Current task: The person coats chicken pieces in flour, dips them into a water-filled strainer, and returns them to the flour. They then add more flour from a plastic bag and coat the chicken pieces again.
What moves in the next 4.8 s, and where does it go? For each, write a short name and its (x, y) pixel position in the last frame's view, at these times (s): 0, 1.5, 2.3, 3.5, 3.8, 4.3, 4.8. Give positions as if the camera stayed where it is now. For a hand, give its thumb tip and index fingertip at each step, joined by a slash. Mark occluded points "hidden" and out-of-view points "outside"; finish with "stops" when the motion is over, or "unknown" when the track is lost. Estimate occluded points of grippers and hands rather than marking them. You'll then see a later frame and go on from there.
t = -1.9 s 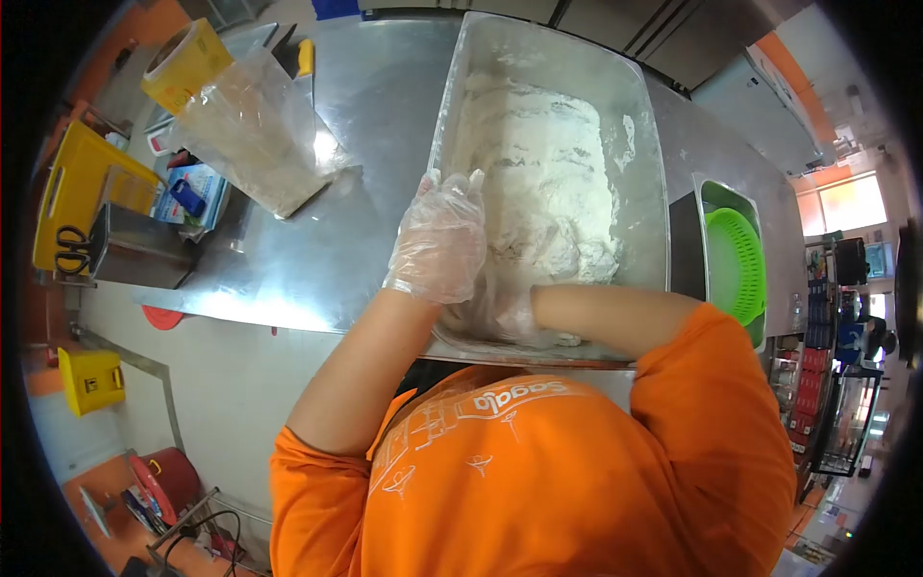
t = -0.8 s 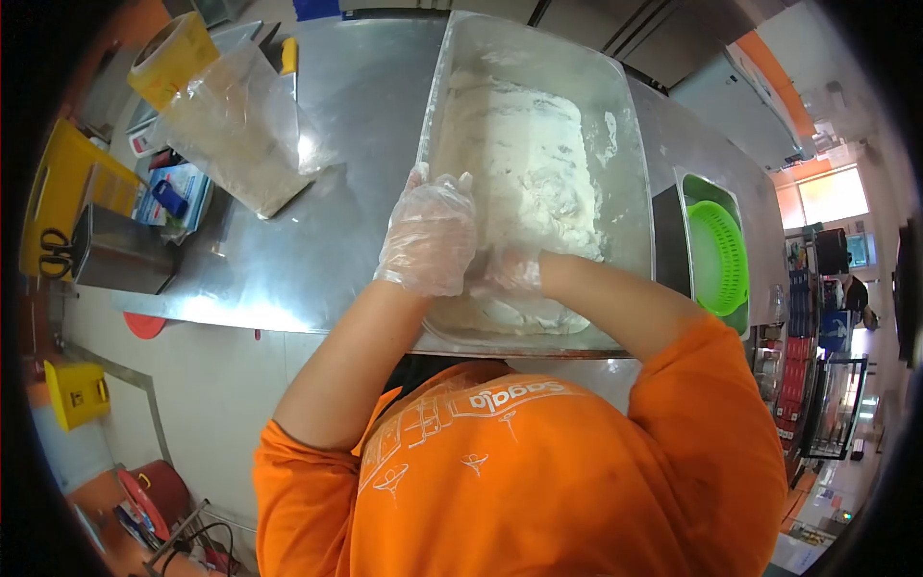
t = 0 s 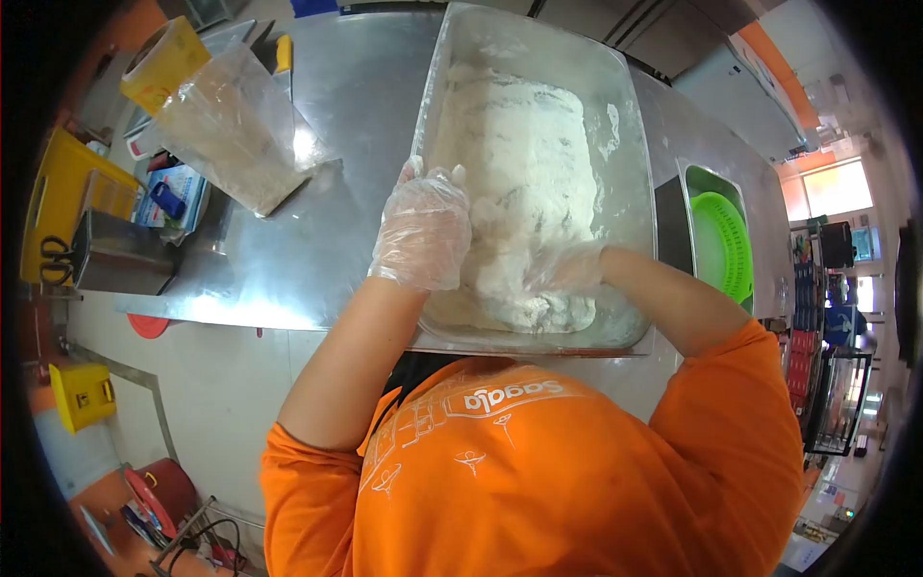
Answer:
flour-coated chicken piece: (522, 277) (530, 237) (530, 237) (530, 237) (530, 237) (530, 237) hidden
left hand: (442, 199)/(447, 178) (456, 196)/(448, 189) (453, 209)/(447, 201) (495, 229)/(467, 207) (453, 222)/(446, 204) (481, 268)/(464, 255) (493, 299)/(478, 289)
right hand: (540, 282)/(524, 277) (509, 305)/(505, 299) (457, 292)/(447, 298) (556, 195)/(567, 161) (597, 104)/(598, 97) (591, 124)/(585, 101) (507, 267)/(505, 254)

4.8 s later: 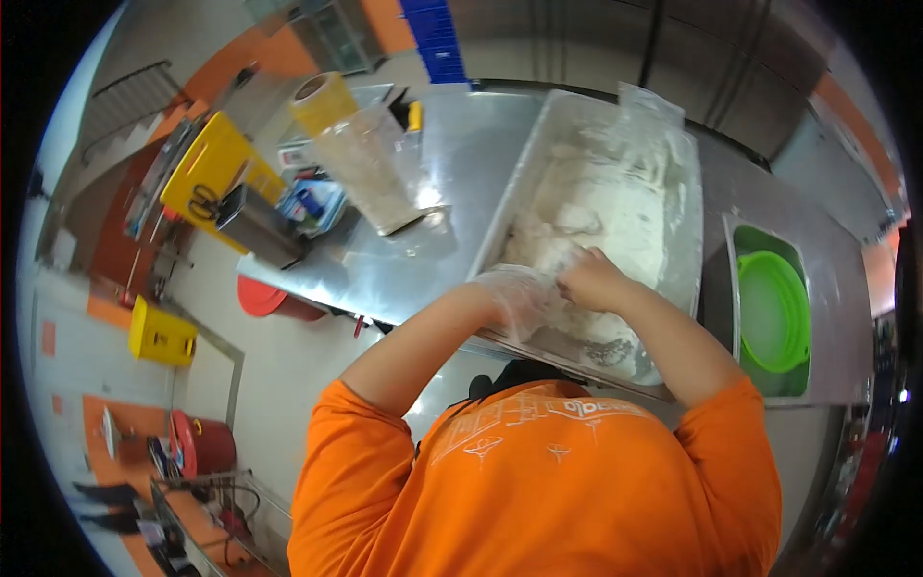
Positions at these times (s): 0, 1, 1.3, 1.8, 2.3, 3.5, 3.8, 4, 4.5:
left hand: (540, 315)/(532, 309) (410, 261)/(423, 240) (297, 267)/(312, 262) (249, 329)/(261, 323) (252, 307)/(263, 301) (256, 305)/(268, 300) (261, 303)/(274, 299) (261, 303)/(274, 299) (270, 311)/(281, 310)
right hand: (562, 300)/(563, 291) (492, 242)/(508, 210) (302, 245)/(308, 234) (303, 247)/(300, 240) (307, 235)/(309, 233) (305, 220)/(309, 220) (305, 216)/(307, 216) (308, 220)/(310, 218) (285, 201)/(290, 198)

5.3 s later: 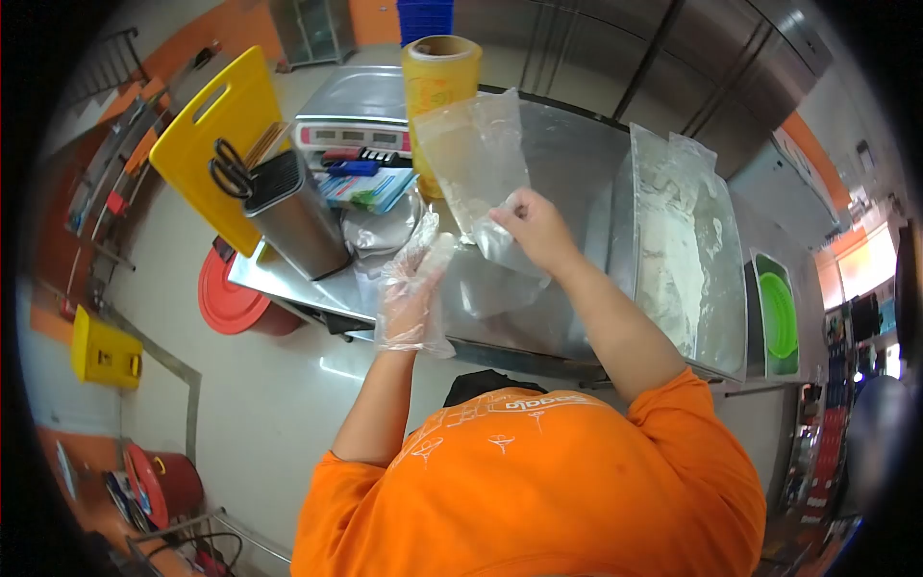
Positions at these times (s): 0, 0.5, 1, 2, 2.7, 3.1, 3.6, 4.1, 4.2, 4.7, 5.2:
clear disposable plastic glove: (502, 267) (484, 302) (456, 271) (421, 269) (425, 288) (421, 273) (383, 285) (457, 264) (466, 274) (436, 281) (428, 241)
left hand: (444, 267)/(427, 245) (468, 264)/(459, 243) (421, 273)/(407, 251) (418, 286)/(404, 274) (417, 278)/(404, 263) (376, 281)/(361, 264) (359, 289)/(345, 273) (445, 227)/(440, 220) (436, 224)/(430, 213) (400, 258)/(400, 272) (320, 316)/(326, 336)
right hand: (492, 213)/(504, 221) (490, 258)/(482, 255) (491, 241)/(494, 240) (435, 283)/(437, 280) (428, 271)/(434, 275) (461, 238)/(467, 241) (442, 244)/(446, 241) (577, 246)/(585, 248) (574, 256)/(582, 258) (465, 307)/(459, 301) (425, 211)/(428, 205)

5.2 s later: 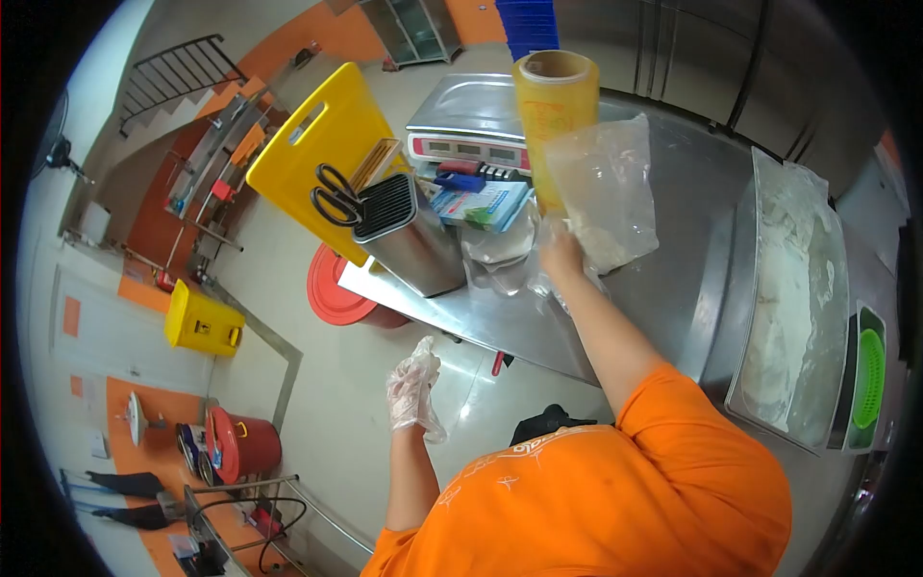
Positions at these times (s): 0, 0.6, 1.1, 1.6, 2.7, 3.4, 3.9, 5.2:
clear plastic bag of flour: (606, 192) (606, 192) (601, 198) (588, 144) (567, 185) stops
clear disposable plastic glove: (545, 271) (558, 277) (557, 269) (569, 262) hidden (711, 334) stops
left hand: (428, 342)/(432, 361) (532, 302)/(531, 293) (543, 303)/(544, 291) (558, 291)/(554, 279) (841, 302)/(831, 285) (867, 281)/(866, 282) (850, 274)/(838, 264) (845, 307)/(839, 291)
right hand: (543, 238)/(546, 231) (638, 276)/(641, 275) (622, 153)/(615, 118) (613, 102)/(613, 100) (842, 376)/(847, 363) (856, 310)/(865, 282) (850, 303)/(848, 300) (849, 316)/(845, 309)

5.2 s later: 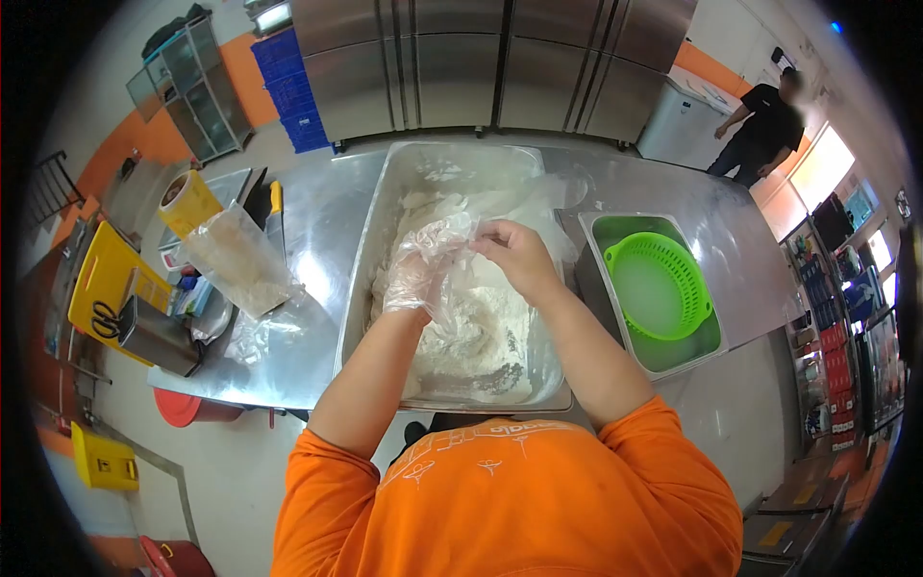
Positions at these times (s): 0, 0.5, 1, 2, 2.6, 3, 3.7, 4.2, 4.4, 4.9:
left hand: (456, 239)/(455, 227) (454, 238)/(452, 225) (453, 237)/(450, 226) (472, 252)/(465, 233) (451, 257)/(456, 247) (454, 260)/(455, 251) (460, 259)/(456, 241) (465, 246)/(464, 236) (485, 261)/(468, 244) (507, 279)/(503, 274)
right hand: (475, 244)/(474, 239) (485, 236)/(481, 236) (483, 238)/(481, 240) (499, 273)/(499, 249) (487, 259)/(494, 261) (490, 253)/(499, 258) (485, 275)/(495, 271) (510, 256)/(514, 244) (486, 269)/(475, 253) (505, 217)/(477, 224)

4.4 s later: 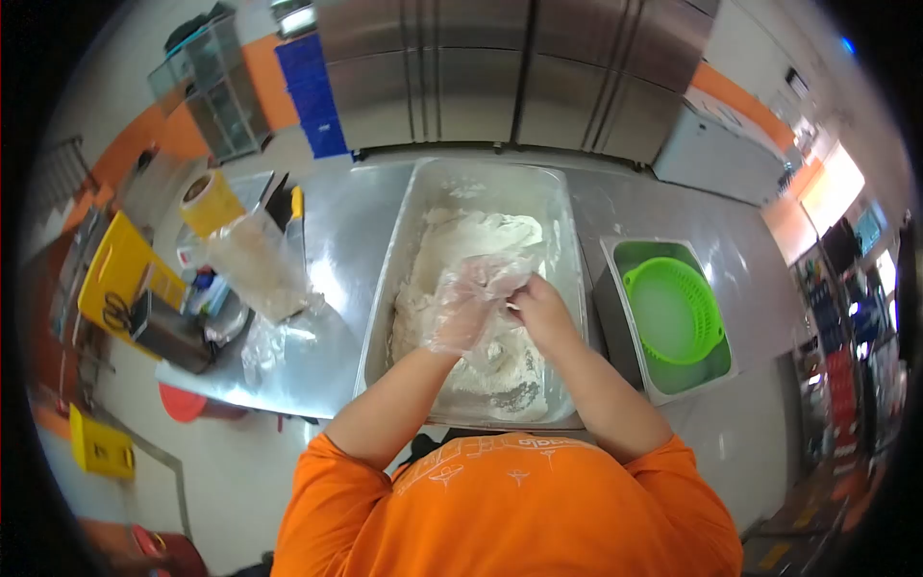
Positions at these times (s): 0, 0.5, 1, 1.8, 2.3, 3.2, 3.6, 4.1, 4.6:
flour-coated chicken piece: (484, 353) (484, 353) (484, 353) (484, 353) (484, 353) (484, 353) (479, 334) (461, 363) (428, 344)
left hand: (515, 283)/(498, 265) (535, 301)/(530, 296) (534, 310)/(528, 295) (395, 280)/(382, 258) (380, 293)/(385, 272) (392, 298)/(394, 279) (393, 301)/(397, 280) (386, 279)/(384, 273) (392, 296)/(393, 280)
right hand: (514, 289)/(503, 273) (535, 239)/(505, 244) (516, 253)/(514, 228) (418, 314)/(433, 289) (450, 338)/(447, 320) (406, 391)/(410, 387) (458, 338)/(462, 327) (447, 352)/(448, 344) (438, 288)/(437, 276)

